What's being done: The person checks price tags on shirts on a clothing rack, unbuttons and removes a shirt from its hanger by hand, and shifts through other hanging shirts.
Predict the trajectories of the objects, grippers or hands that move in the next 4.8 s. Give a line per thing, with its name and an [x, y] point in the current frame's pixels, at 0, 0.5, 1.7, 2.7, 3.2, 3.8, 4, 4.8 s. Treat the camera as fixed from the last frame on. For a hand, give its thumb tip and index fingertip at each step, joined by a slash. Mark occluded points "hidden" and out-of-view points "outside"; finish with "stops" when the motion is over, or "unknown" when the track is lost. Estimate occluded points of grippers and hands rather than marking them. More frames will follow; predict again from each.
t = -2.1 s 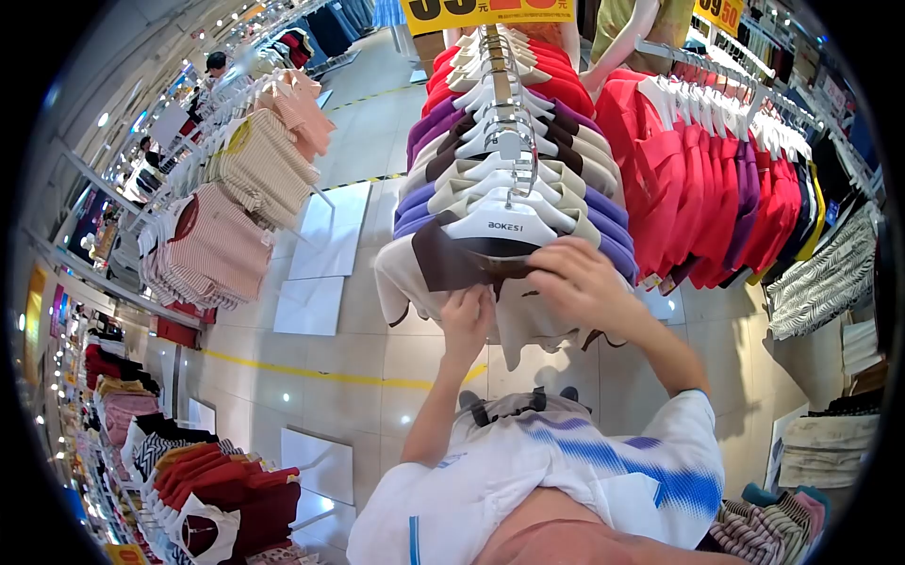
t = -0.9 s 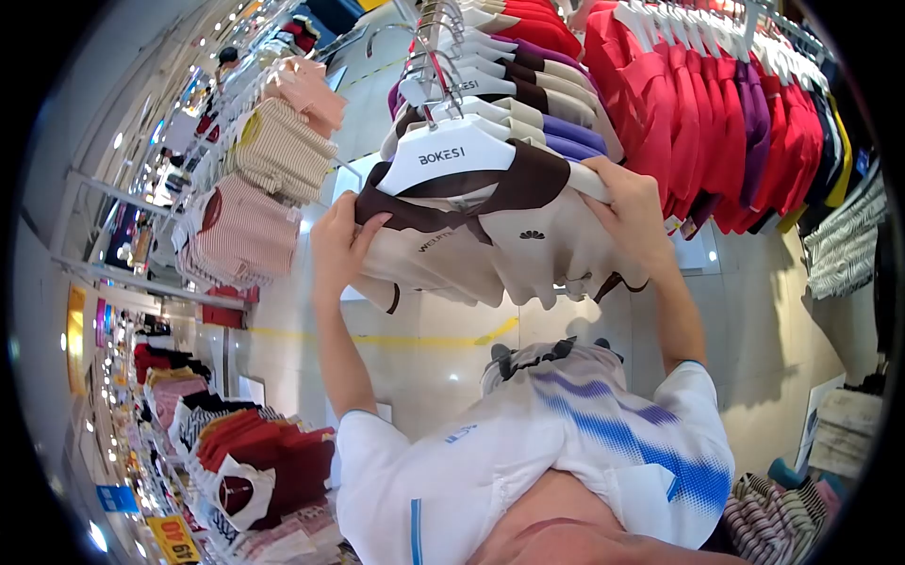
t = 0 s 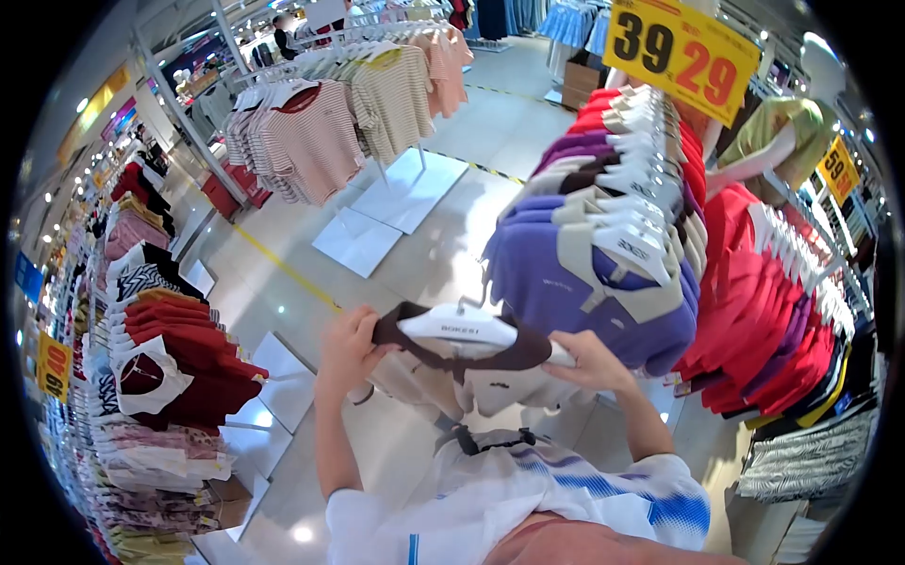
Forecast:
beige polo shirt with brown collar on hanger: [467, 367] [346, 322] [388, 180] [442, 131] [446, 132] [433, 144] [423, 155] [432, 181]
left hand: [396, 348]/[379, 318] [320, 306]/[310, 291] [373, 190]/[376, 188] [426, 127]/[446, 118] [429, 125]/[445, 129] [407, 140]/[429, 147] [405, 161]/[425, 166] [404, 179]/[424, 184]
right hand: [546, 369]/[546, 351] [406, 313]/[407, 295] [408, 192]/[414, 187] [442, 145]/[454, 141] [450, 152]/[467, 143] [398, 150]/[398, 156] [376, 152]/[386, 160] [389, 187]/[398, 195]

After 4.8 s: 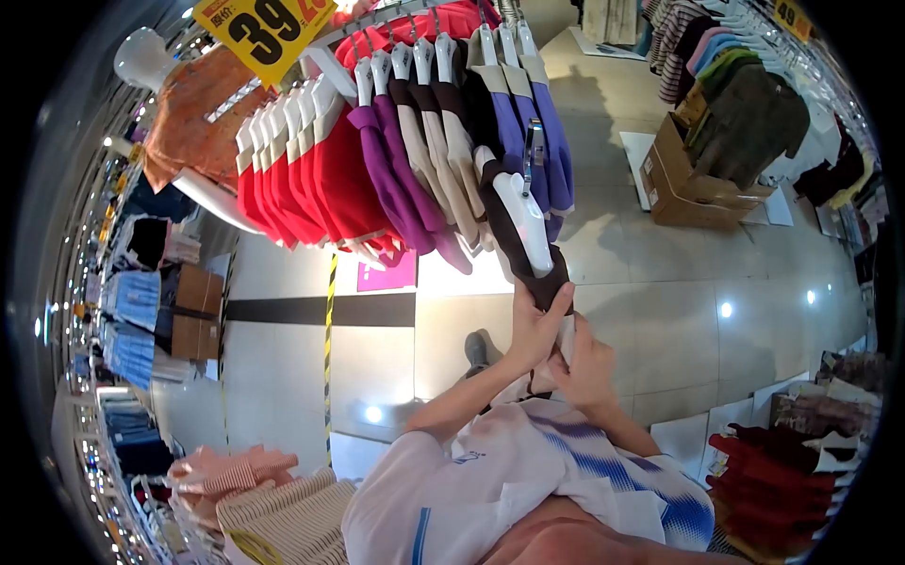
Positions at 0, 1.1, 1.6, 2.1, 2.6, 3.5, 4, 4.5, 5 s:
beige polo shirt with brown collar on hanger: [534, 261] [473, 179] [467, 141] [470, 149] [473, 154] [497, 165] [459, 160] [461, 130] [461, 130]
left hand: [570, 283]/[550, 263] [437, 150]/[440, 116] [437, 148]/[439, 113] [443, 145]/[449, 111] [442, 145]/[448, 111] [395, 215]/[392, 186] [373, 210]/[359, 194] [389, 209]/[390, 209] [336, 204]/[311, 194]
right hand: [552, 354]/[571, 311] [465, 123]/[491, 128] [448, 78]/[475, 80] [461, 101]/[484, 94] [466, 119]/[485, 112] [461, 78]/[465, 78] [442, 115]/[441, 91] [468, 180]/[478, 181] [463, 244]/[474, 237]

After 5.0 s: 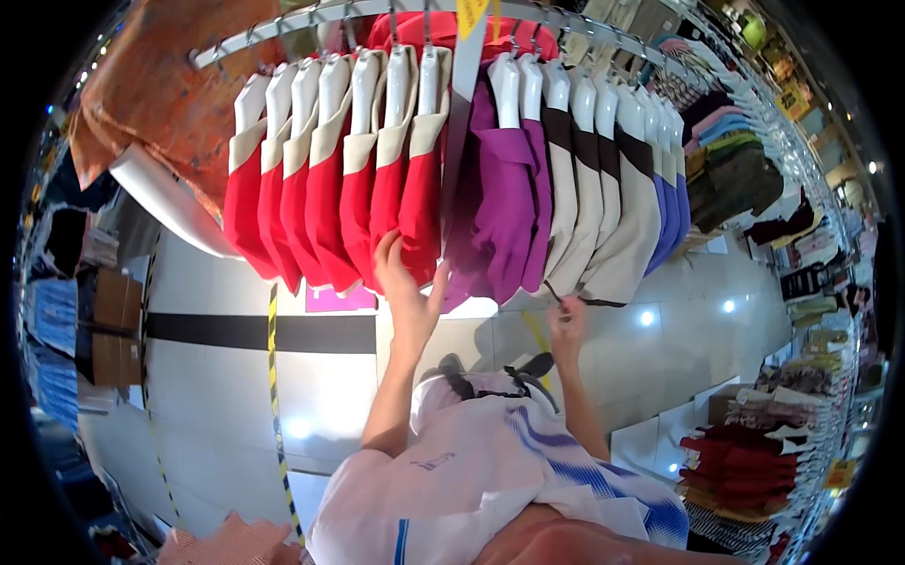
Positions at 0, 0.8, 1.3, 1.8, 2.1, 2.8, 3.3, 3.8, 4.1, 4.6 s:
red polo shirt with cream collar: [421, 198] [453, 189] [451, 199] [452, 180] [459, 181] [461, 175] [446, 180] [455, 180] [441, 191] [444, 186]
red polo shirt with cream collar: [387, 202] [397, 208] [376, 206] [427, 188] [433, 195] [439, 175] [422, 181] [432, 181] [418, 188] [421, 186]
red polo shirt with cream collar: [356, 206] [356, 206] [356, 206] [356, 206] [375, 200] [413, 196] [401, 182] [411, 181] [392, 183] [396, 176]
red polo shirt with cream collar: [324, 201] [324, 201] [324, 201] [324, 201] [324, 201] [333, 208] [371, 190] [374, 189] [361, 179] [367, 173]
red polo shirt with cream collar: [296, 206] [296, 206] [296, 206] [296, 206] [296, 206] [296, 206] [296, 206] [306, 216] [342, 199] [345, 192]
left hand: [442, 262]/[400, 239] [426, 249]/[398, 240] [370, 242]/[359, 240] [459, 262]/[452, 254] [398, 217]/[359, 206] [390, 250]/[363, 234] [427, 248]/[386, 215] [324, 234]/[283, 229] [397, 241]/[348, 209] [307, 228]/[269, 217]
right hand: [550, 308]/[562, 301] [464, 242]/[460, 226] [468, 241]/[465, 224] [447, 250]/[434, 228] [462, 240]/[454, 221] [437, 227]/[427, 213] [416, 221]/[395, 200] [413, 220]/[389, 210] [384, 226]/[348, 208] [382, 223]/[355, 210]

